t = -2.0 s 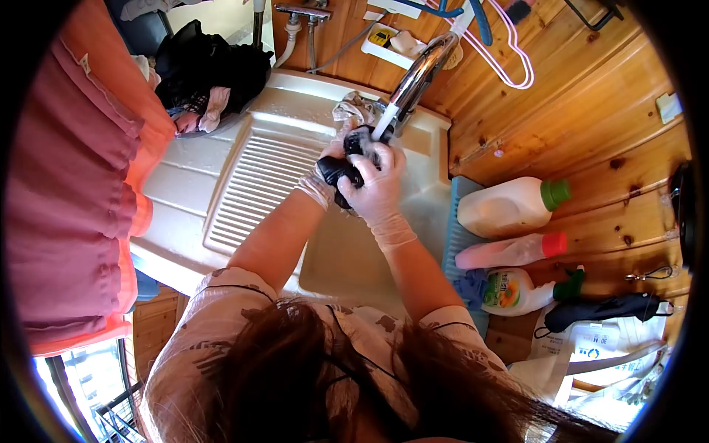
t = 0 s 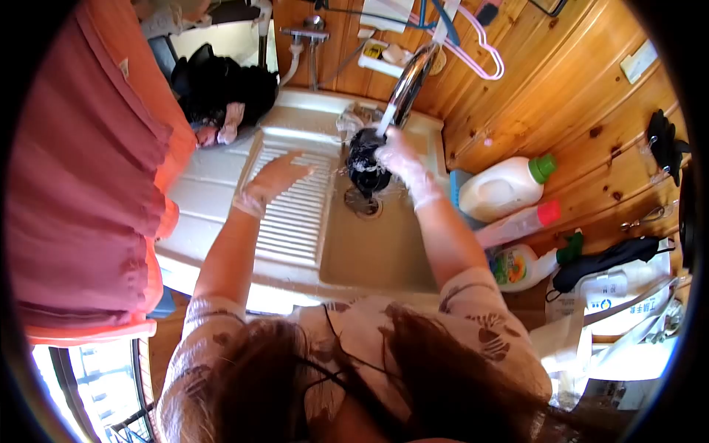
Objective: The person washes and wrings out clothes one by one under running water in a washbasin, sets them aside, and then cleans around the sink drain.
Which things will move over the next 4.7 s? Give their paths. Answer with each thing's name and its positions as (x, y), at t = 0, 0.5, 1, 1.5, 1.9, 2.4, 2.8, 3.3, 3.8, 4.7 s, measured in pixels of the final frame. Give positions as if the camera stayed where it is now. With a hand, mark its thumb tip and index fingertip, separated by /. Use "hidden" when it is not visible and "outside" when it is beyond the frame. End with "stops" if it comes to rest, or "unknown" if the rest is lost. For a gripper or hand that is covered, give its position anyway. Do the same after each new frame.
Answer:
wet black garment: (368, 162) (385, 160) (376, 167) (392, 193) (417, 193) (389, 198) (347, 218) (387, 214) (355, 238) (219, 61)
left hand: (319, 170)/(302, 148) (390, 193)/(369, 141) (383, 173)/(388, 170) (378, 188)/(419, 193) (424, 200)/(424, 214) (399, 217)/(387, 202) (343, 187)/(374, 193) (399, 210)/(399, 207) (372, 277)/(374, 275) (198, 44)/(193, 45)
right hand: (363, 144)/(358, 132) (406, 135)/(389, 136) (391, 128)/(381, 126) (424, 185)/(405, 150) (425, 163)/(415, 154) (386, 172)/(400, 165) (345, 215)/(351, 208) (388, 188)/(380, 184) (338, 237)/(343, 241) (245, 43)/(254, 45)

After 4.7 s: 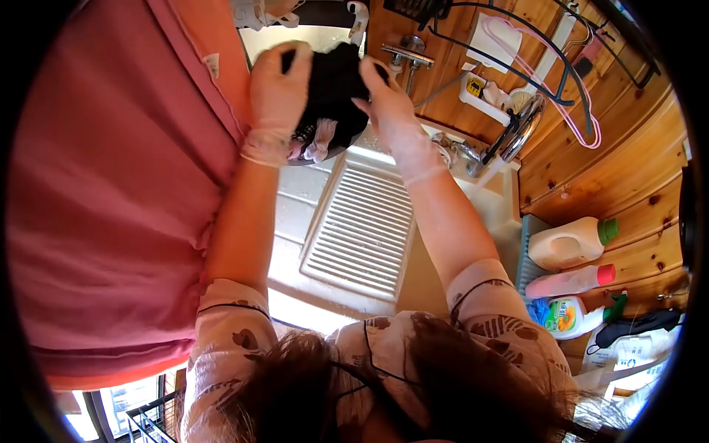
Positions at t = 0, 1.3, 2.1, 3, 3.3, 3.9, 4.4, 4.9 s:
wet black garment: (329, 75) (305, 101) (293, 112) (300, 118) (295, 124) (291, 106) (299, 108) (291, 108)
curved chrome faucet spout: (523, 124) (523, 124) (548, 117) (544, 176) stops
round drain stopper: (433, 226) (433, 226) (433, 226) (433, 226) (433, 226) (453, 236) (443, 270) (437, 261)
left hand: (306, 50)/(297, 48) (290, 107)/(275, 87) (319, 145)/(284, 115) (319, 152)/(294, 119) (311, 158)/(282, 132) (309, 142)/(270, 124) (314, 145)/(273, 125) (307, 144)/(269, 125)
right hand: (366, 62)/(366, 62) (468, 199)/(463, 180) (535, 171)/(531, 169) (460, 235)/(452, 235) (426, 300)/(426, 299) (449, 240)/(451, 225) (447, 261)/(446, 260) (446, 262)/(445, 263)

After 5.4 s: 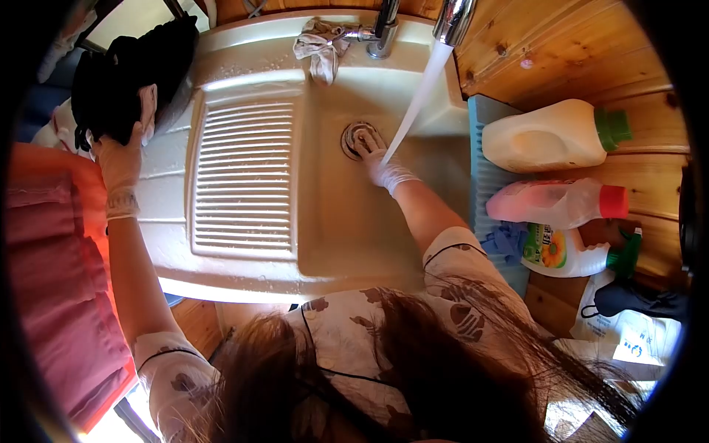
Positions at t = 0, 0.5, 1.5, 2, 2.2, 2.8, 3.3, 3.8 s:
wet black garment: (109, 100) (108, 98) (108, 97) (101, 114) (104, 107) (111, 106) stops
round drain stopper: (360, 140) (360, 140) (345, 187) (337, 213) (337, 213) (338, 198) (357, 139) (357, 138)
left hand: (139, 124)/(101, 128) (139, 126)/(104, 123) (140, 126)/(105, 120) (127, 134)/(81, 127) (137, 128)/(91, 119) (142, 130)/(97, 116) (139, 130)/(96, 116) (143, 131)/(108, 111)
right hand: (367, 155)/(359, 141) (359, 148)/(357, 142) (418, 188)/(422, 187) (364, 181)/(364, 186) (377, 163)/(375, 160) (339, 215)/(336, 198) (323, 155)/(354, 137) (323, 151)/(351, 138)

